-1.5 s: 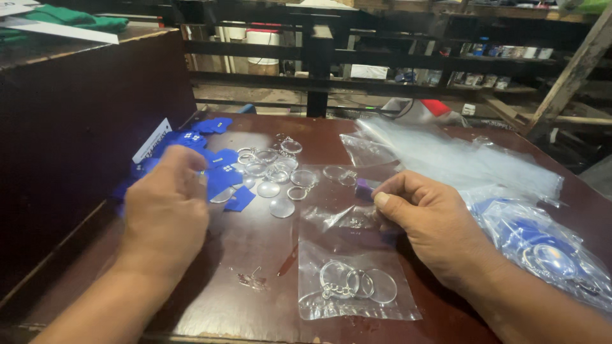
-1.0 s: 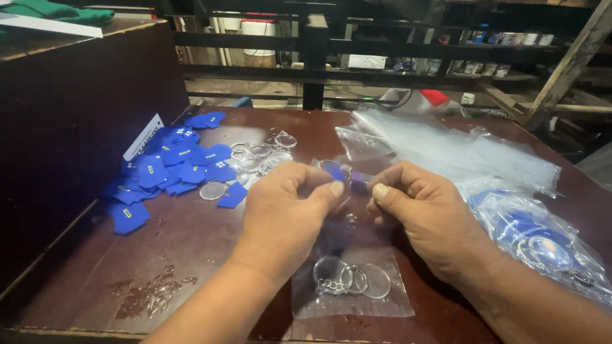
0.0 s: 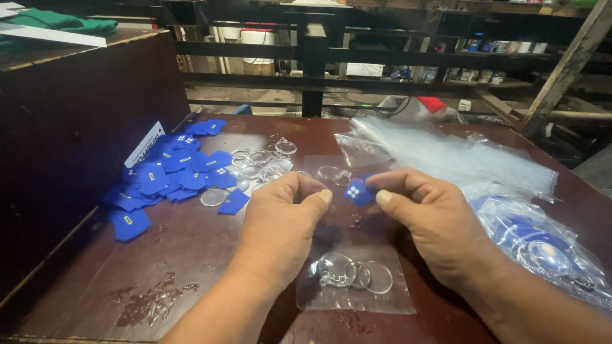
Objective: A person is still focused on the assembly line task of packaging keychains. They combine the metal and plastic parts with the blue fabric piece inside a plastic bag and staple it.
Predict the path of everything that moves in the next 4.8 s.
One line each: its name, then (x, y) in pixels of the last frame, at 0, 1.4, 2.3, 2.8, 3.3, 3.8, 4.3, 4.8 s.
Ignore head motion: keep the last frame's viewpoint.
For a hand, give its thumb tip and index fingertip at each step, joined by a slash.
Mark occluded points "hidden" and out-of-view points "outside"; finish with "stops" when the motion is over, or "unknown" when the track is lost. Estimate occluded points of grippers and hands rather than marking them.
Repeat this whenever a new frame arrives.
clear plastic bag with keychain parts: (348, 237) (351, 240) (350, 239) (350, 239) (348, 240) (324, 226) (299, 210) (298, 209)
blue fabric piece with white dots: (359, 193) (400, 170) (358, 159) (346, 173) (322, 195) (322, 195) (316, 195) (334, 212)
left hand: (327, 195)/(327, 202) (323, 193)/(325, 201) (320, 184)/(320, 200) (319, 185)/(319, 199) (317, 183)/(319, 196) (280, 169)/(287, 187) (258, 169)/(263, 187) (255, 168)/(261, 179)
right hand: (378, 196)/(365, 187) (411, 165)/(411, 171) (363, 154)/(366, 167) (380, 157)/(359, 169) (412, 162)/(382, 166) (360, 206)/(341, 203) (339, 212)/(325, 191) (343, 216)/(353, 217)

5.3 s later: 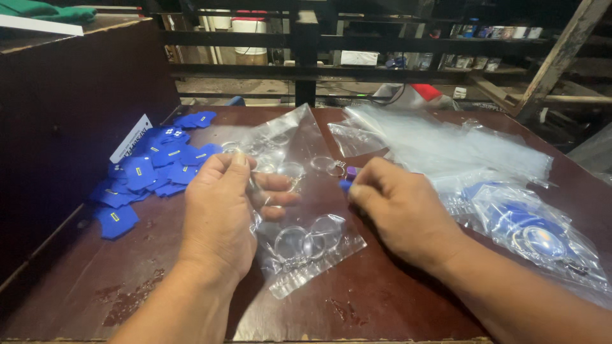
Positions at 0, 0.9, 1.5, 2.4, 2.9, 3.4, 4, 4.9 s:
clear plastic bag with keychain parts: (298, 203) (317, 191) (321, 211) (325, 221) (329, 216) (319, 216) (328, 218) (323, 221)
blue fabric piece with white dots: (346, 187) (362, 178) (353, 200) (363, 167) (365, 171) (350, 188) (351, 187) (357, 175)
left hand: (248, 163)/(255, 166) (296, 180)/(284, 167) (282, 172)/(286, 175) (296, 189)/(298, 184) (291, 184)/(286, 178) (287, 178)/(284, 175) (288, 176)/(290, 174) (290, 174)/(290, 182)
right hand: (355, 188)/(355, 200) (357, 188)/(356, 191) (349, 210)/(355, 213) (367, 174)/(356, 174) (369, 181)/(362, 186) (355, 201)/(344, 198) (354, 198)/(347, 198) (363, 184)/(353, 184)

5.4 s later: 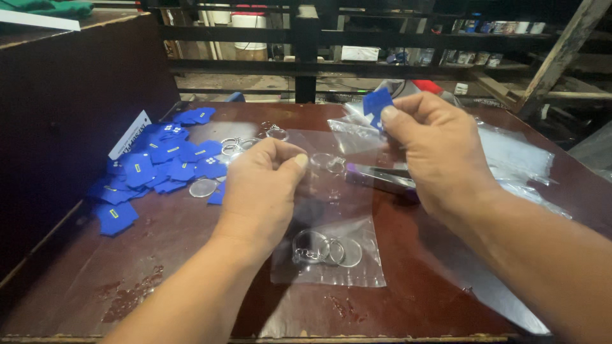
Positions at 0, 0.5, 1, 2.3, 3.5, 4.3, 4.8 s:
blue fabric piece with white dots: (378, 107) (337, 129) (337, 126) (341, 118) (350, 122) (327, 231) (330, 224)
left hand: (301, 160)/(307, 165) (300, 167)/(303, 172) (304, 163)/(303, 176) (299, 165)/(299, 170) (297, 162)/(296, 169) stops
right hand: (383, 112)/(383, 117) (343, 130)/(345, 135) (344, 121)/(347, 126) (347, 121)/(349, 130) (345, 139)/(347, 141) (379, 138)/(371, 121) (336, 226)/(342, 229)

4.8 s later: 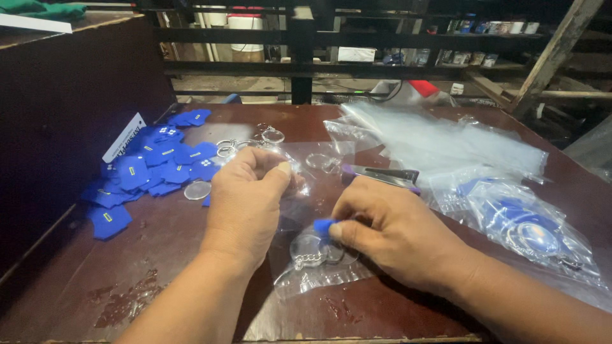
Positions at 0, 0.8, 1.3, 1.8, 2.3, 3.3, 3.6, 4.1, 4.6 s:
blue fabric piece with white dots: (325, 227) (349, 199) (338, 123) (331, 133) (331, 141) (319, 161) (322, 162) (328, 232) (316, 234)
left hand: (287, 171)/(289, 168) (290, 168)/(291, 165) (294, 171)/(294, 169) (295, 170)/(296, 173) stops
right hand: (331, 229)/(337, 233) (358, 199)/(356, 199) (349, 116)/(352, 122) (341, 127)/(342, 131) (339, 145)/(342, 150) (329, 159)/(330, 125) (353, 167)/(363, 130) (349, 178)/(358, 114) (319, 247)/(316, 245)

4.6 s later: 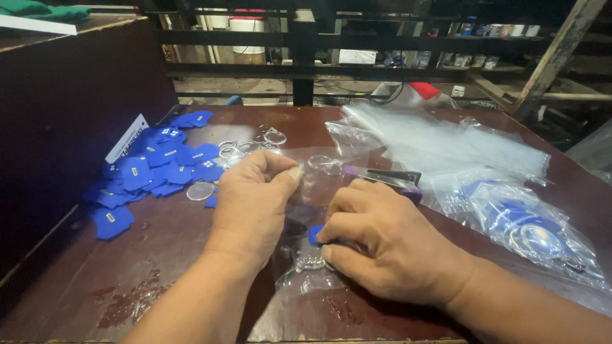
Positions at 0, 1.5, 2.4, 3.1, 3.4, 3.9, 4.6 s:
blue fabric piece with white dots: (318, 234) (362, 211) (365, 194) (349, 217) (351, 199) (337, 205) (379, 124)
right hand: (321, 247)/(318, 245) (358, 193)/(347, 190) (367, 183)/(345, 173) (348, 204)/(346, 211) (355, 207)/(331, 173) (349, 204)/(327, 195) (374, 137)/(369, 130)

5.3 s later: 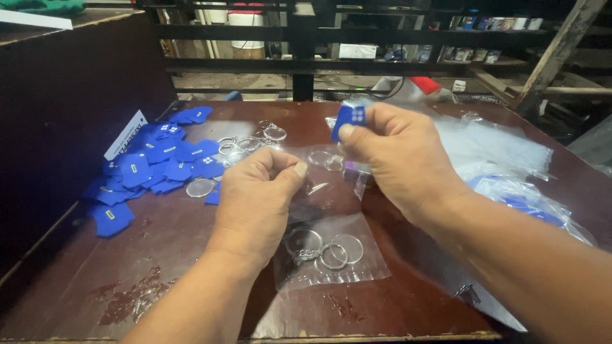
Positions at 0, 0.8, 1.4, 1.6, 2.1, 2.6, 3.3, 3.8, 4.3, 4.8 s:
blue fabric piece with white dots: (348, 121) (344, 136) (345, 152) (347, 164) (340, 235) (340, 235) (340, 235) (340, 235) (335, 225) (362, 190)
left hand: (303, 167)/(302, 177) (305, 169)/(304, 176) (308, 170)/(308, 176) (306, 170)/(308, 178) (305, 170)/(305, 175) (304, 169)/(306, 175) (301, 169)/(303, 174) (298, 167)/(300, 171) (294, 165)/(296, 169) (293, 167)/(296, 163)
right hand: (340, 131)/(338, 135) (340, 143)/(335, 149) (345, 158)/(338, 161) (344, 165)/(338, 165) (341, 159)/(338, 162) (342, 161)/(335, 166) (346, 160)/(337, 153) (363, 158)/(360, 153) (334, 238)/(346, 230) (366, 200)/(349, 179)

